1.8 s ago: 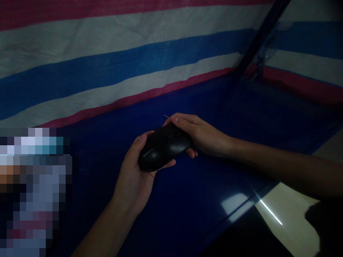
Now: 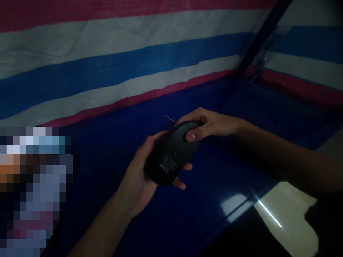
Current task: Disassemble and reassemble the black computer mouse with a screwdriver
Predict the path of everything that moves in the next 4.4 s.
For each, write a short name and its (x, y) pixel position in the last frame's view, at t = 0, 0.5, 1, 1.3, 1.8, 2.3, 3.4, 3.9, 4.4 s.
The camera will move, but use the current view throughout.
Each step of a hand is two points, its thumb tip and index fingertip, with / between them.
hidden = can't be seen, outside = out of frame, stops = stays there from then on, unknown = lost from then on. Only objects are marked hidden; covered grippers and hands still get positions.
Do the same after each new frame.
black computer mouse (base): (171, 153) (166, 182) (166, 187) (163, 181) (159, 176) stops
screwdriver with clear purple handle: (170, 119) (170, 119) (181, 125) (182, 123) (186, 131) stops
left hand: (151, 131)/(172, 132) (172, 144)/(170, 146) (172, 143)/(174, 142) (162, 140)/(164, 139) (148, 135)/(158, 137) (154, 135)/(158, 137) (160, 140)/(160, 138) (151, 137)/(158, 138) (154, 137)/(160, 137)
right hand: (182, 140)/(178, 140) (177, 127)/(178, 115) (178, 125)/(173, 121) (181, 125)/(170, 126) (184, 139)/(169, 137) (184, 140)/(168, 137) (188, 136)/(172, 134) (189, 136)/(177, 134) (188, 137)/(177, 136)

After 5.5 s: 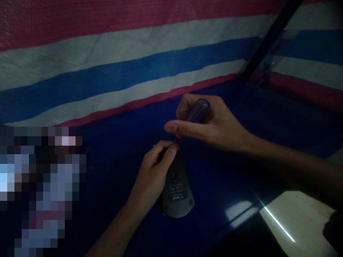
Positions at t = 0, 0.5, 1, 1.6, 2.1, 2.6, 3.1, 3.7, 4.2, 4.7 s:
black computer mouse (base): (176, 183) (174, 187) (174, 188) (173, 188) (174, 187) (173, 187) (173, 186) (174, 190) stops
screwdriver with clear purple handle: (192, 119) (187, 121) (189, 122) (196, 125) (193, 125) (194, 123) (186, 123) (183, 120) (187, 121) (188, 121)
right hand: (164, 128)/(183, 126) (174, 144)/(180, 133) (179, 147)/(176, 134) (180, 151)/(171, 137) (174, 151)/(174, 142) (173, 148)/(181, 143) (173, 150)/(177, 148) (173, 148)/(180, 146) (177, 149)/(176, 147) (177, 150)/(170, 143)

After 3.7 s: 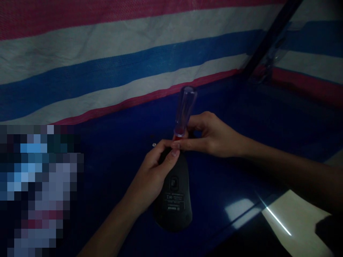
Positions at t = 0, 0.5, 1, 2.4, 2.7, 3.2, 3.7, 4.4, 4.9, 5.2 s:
screwdriver with clear purple handle: (183, 118) (188, 118) (188, 118) (189, 119) (195, 120) (184, 117) (191, 118) (187, 116) (199, 121) (200, 121)
left hand: (180, 147)/(181, 147) (179, 146)/(181, 150) (179, 147)/(182, 153) (180, 146)/(183, 155) (181, 146)/(182, 151) (179, 146)/(182, 149) (181, 148)/(183, 153) (180, 147)/(184, 155) (181, 147)/(184, 157) (181, 147)/(182, 160)
right hand: (173, 147)/(180, 145) (177, 148)/(176, 146) (177, 150)/(169, 142) (178, 149)/(176, 150) (174, 147)/(182, 145) (177, 146)/(177, 146) (176, 153)/(172, 147) (176, 149)/(170, 146) (174, 150)/(182, 149) (174, 151)/(175, 149)

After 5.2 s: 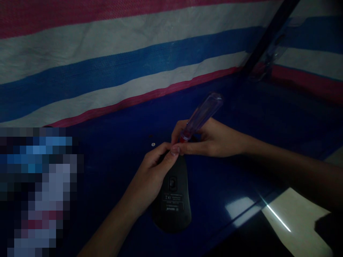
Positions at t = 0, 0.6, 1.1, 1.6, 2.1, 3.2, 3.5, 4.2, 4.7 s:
screwdriver with clear purple handle: (198, 120) (198, 120) (193, 119) (193, 119) (191, 119) (192, 116) (189, 118) (194, 118) (195, 119)
left hand: (179, 147)/(180, 159) (179, 148)/(183, 155) (179, 145)/(183, 153) (179, 146)/(182, 153) (180, 146)/(181, 149) (179, 147)/(183, 152) (180, 149)/(181, 151) (180, 147)/(184, 150) (180, 146)/(184, 148)
right hand: (172, 151)/(174, 149) (179, 152)/(171, 145) (177, 149)/(177, 148) (176, 149)/(175, 148) (174, 149)/(177, 146) (174, 151)/(169, 149) (172, 150)/(180, 150) (176, 150)/(177, 155) (176, 151)/(180, 157)

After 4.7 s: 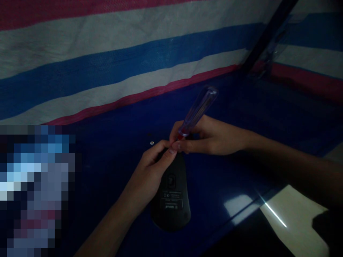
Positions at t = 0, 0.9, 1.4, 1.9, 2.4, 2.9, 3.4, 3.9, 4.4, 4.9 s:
screwdriver with clear purple handle: (194, 116) (196, 117) (196, 116) (196, 117) (197, 117) (191, 113) (192, 110) (202, 101) (186, 134) (183, 140)
left hand: (179, 145)/(183, 146) (179, 145)/(182, 148) (179, 146)/(181, 152) (179, 147)/(181, 152) (179, 146)/(180, 153) (178, 146)/(179, 151) (178, 151)/(178, 142) (178, 150)/(179, 146) (178, 150)/(180, 146) (172, 143)/(173, 141)
right hand: (174, 149)/(179, 155) (174, 150)/(176, 154) (174, 150)/(176, 153) (174, 150)/(177, 154) (174, 149)/(175, 152) (169, 147)/(180, 147) (173, 142)/(177, 145) (179, 124)/(180, 125) (183, 127)/(177, 129) (181, 130)/(169, 130)

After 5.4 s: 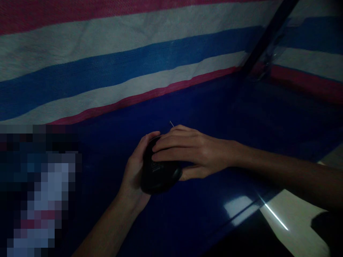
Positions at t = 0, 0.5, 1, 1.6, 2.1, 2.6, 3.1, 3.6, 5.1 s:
black computer mouse (base): (161, 168) (175, 159) (163, 144) (162, 147) (163, 143) (164, 144) (158, 145) (162, 149) (162, 153)
black mouse top shell: hidden (180, 153) (165, 136) (162, 138) (163, 130) (166, 133) (188, 110) stops
mouse circuit board: hidden hidden hidden hidden hidden hidden (154, 145) (165, 146) (168, 139)
left hand: (150, 135)/(159, 134) (166, 148)/(184, 145) (161, 141)/(162, 125) (142, 134)/(155, 130) (142, 134)/(153, 130) (141, 132)/(152, 128) (140, 133)/(151, 132) (143, 132)/(154, 132) (165, 149)/(166, 139)
right hand: (173, 182)/(156, 162) (171, 118)/(166, 142) (171, 153)/(150, 125) (173, 154)/(154, 136) (170, 152)/(153, 131) (171, 149)/(156, 132) (187, 115)/(187, 104) (163, 161)/(155, 138) (170, 130)/(164, 130)

